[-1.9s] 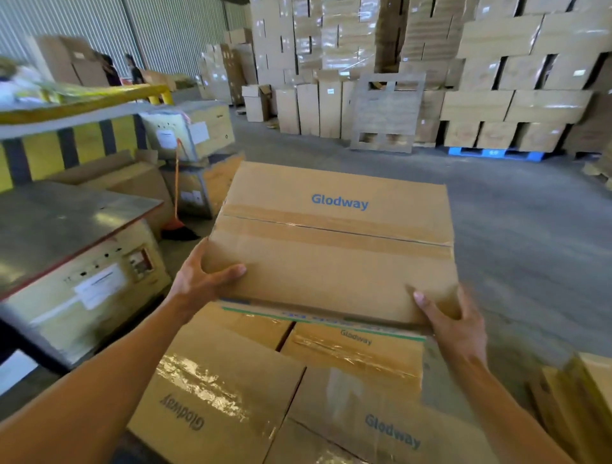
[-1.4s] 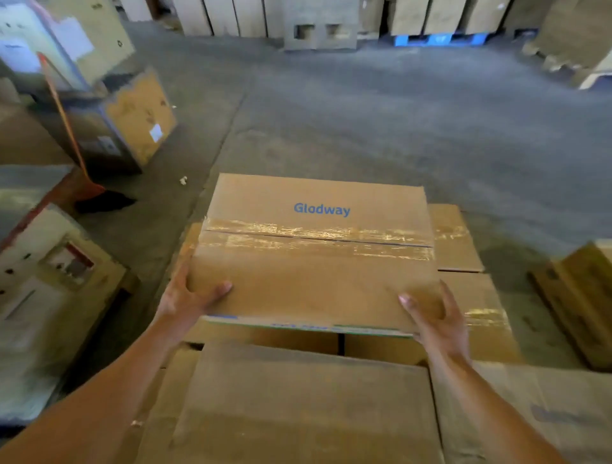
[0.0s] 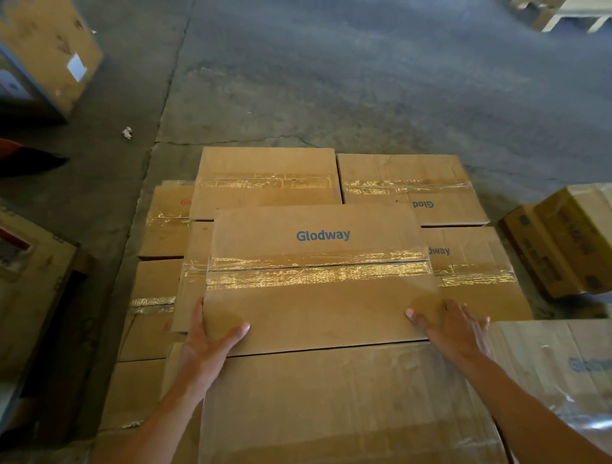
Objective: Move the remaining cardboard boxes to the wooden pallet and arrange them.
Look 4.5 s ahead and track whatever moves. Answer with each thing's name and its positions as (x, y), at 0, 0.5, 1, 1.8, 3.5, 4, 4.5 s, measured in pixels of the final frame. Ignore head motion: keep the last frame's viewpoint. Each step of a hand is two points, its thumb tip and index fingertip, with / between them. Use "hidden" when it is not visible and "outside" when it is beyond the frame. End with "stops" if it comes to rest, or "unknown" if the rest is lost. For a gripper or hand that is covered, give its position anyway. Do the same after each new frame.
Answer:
left hand: (249, 324)/(205, 294) (265, 318)/(215, 295) outside/(582, 322) outside unknown
right hand: (405, 306)/(437, 303) (422, 320)/(450, 304) outside outside unknown

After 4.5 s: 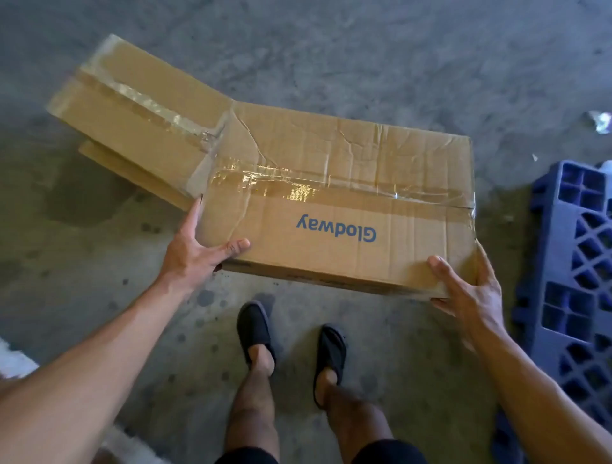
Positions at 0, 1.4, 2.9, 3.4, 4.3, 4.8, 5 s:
creased Glodway cardboard box with diamond label: (339, 196) hidden outside outside outside stops

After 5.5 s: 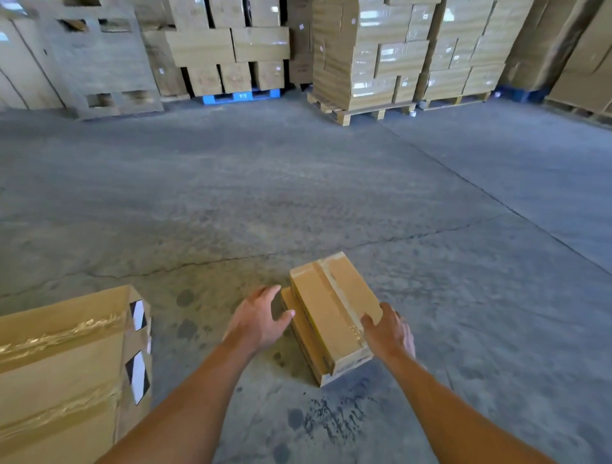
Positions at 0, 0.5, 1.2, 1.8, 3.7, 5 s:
lemon tea cardboard box with whitish tape: (335, 308) (335, 308) (335, 308) (341, 297) (125, 196) outside
left hand: (293, 308)/(277, 283) (306, 257)/(302, 247) (300, 276)/(300, 263) (306, 276)/(311, 268) (207, 206)/(238, 202) outside
right hand: (364, 311)/(379, 302) (344, 287)/(361, 296) (336, 333)/(349, 354) (337, 327)/(357, 352) (47, 156)/outside outside

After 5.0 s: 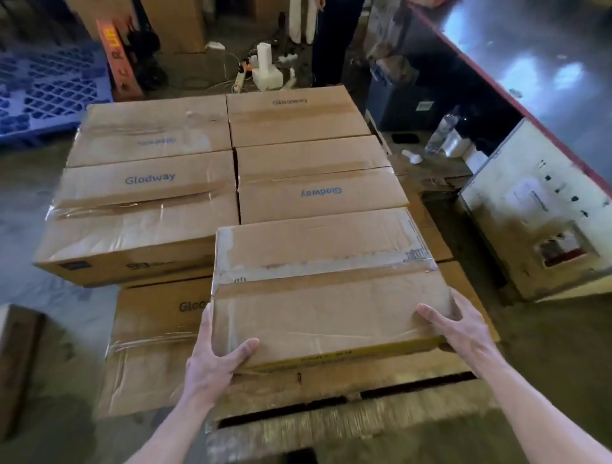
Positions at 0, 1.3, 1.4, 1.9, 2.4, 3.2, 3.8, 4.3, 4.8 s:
lemon tea cardboard box with whitish tape: (327, 285) (365, 277) stops
Glodway cardboard box with wrinkled corner and diamond label: (17, 364) (17, 364) (17, 364) (17, 364) (17, 364) (17, 364) outside outside outside
left hand: (260, 338)/(211, 298) (150, 319)/(106, 292) (44, 332)/outside outside outside outside outside outside outside
right hand: (420, 308)/(448, 286) (286, 270)/(309, 243) (204, 270)/(234, 239) outside outside outside outside outside outside

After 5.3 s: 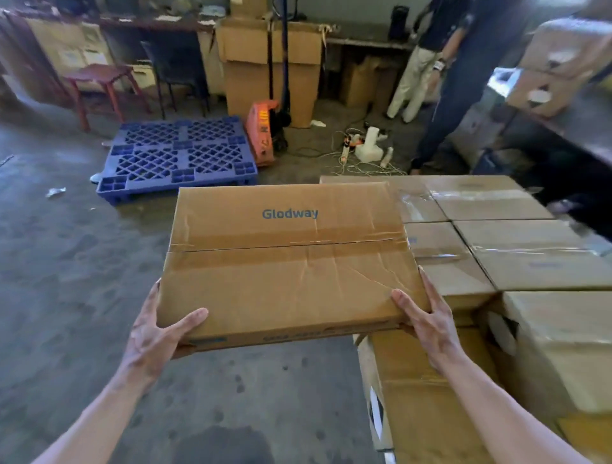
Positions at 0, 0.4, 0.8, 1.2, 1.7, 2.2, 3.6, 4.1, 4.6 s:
Glodway cardboard box with wrinkled corner and diamond label: (290, 263) (420, 369) (444, 380) (436, 370) (442, 364) (434, 376) (434, 376) (434, 376) (419, 397)
left hand: (203, 315)/(164, 275) (350, 444)/(295, 378) (397, 434)/(346, 385) (406, 427)/(353, 389) (419, 415)/(365, 382) (405, 368)/(389, 329) (269, 332)/(297, 323) (290, 380)/(320, 373) (348, 389)/(368, 373)
right hand: (395, 293)/(419, 264) (563, 431)/(571, 397) (563, 425)/(571, 402) (535, 410)/(556, 400) (541, 404)/(549, 401) (531, 407)/(548, 398) (299, 349)/(312, 369) (327, 347)/(348, 351) (329, 365)/(344, 365)

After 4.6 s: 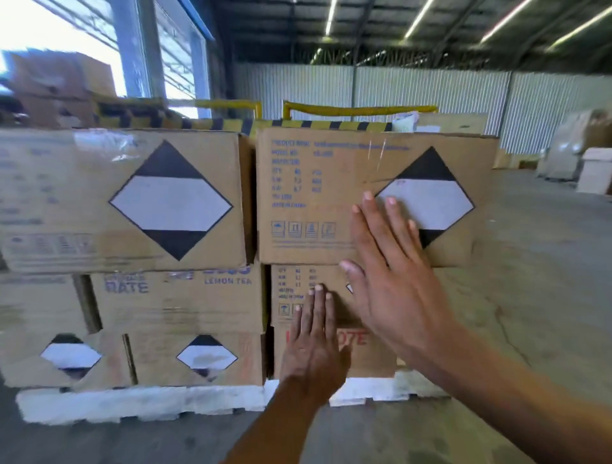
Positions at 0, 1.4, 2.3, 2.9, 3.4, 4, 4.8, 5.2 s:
creased Glodway cardboard box with diamond label: (124, 201) (124, 201) (124, 201) (124, 201) (124, 201) (124, 201) (212, 191) (225, 189)
Glodway cardboard box with wrinkled corner and diamond label: (375, 198) (371, 187) (346, 181) (345, 184) (356, 185) stops
left hand: (344, 350)/(321, 303) (355, 335)/(334, 292) (347, 325)/(326, 282) (352, 326)/(330, 279) (318, 350)/(287, 304) (172, 368)/(154, 306) (194, 340)/(186, 286) (202, 335)/(191, 280)
right hand: (350, 261)/(359, 212) (348, 230)/(359, 197) (330, 220)/(335, 190) (330, 225)/(337, 193) (288, 227)/(306, 177) (88, 239)/(101, 171) (127, 230)/(125, 177) (158, 222)/(156, 175)

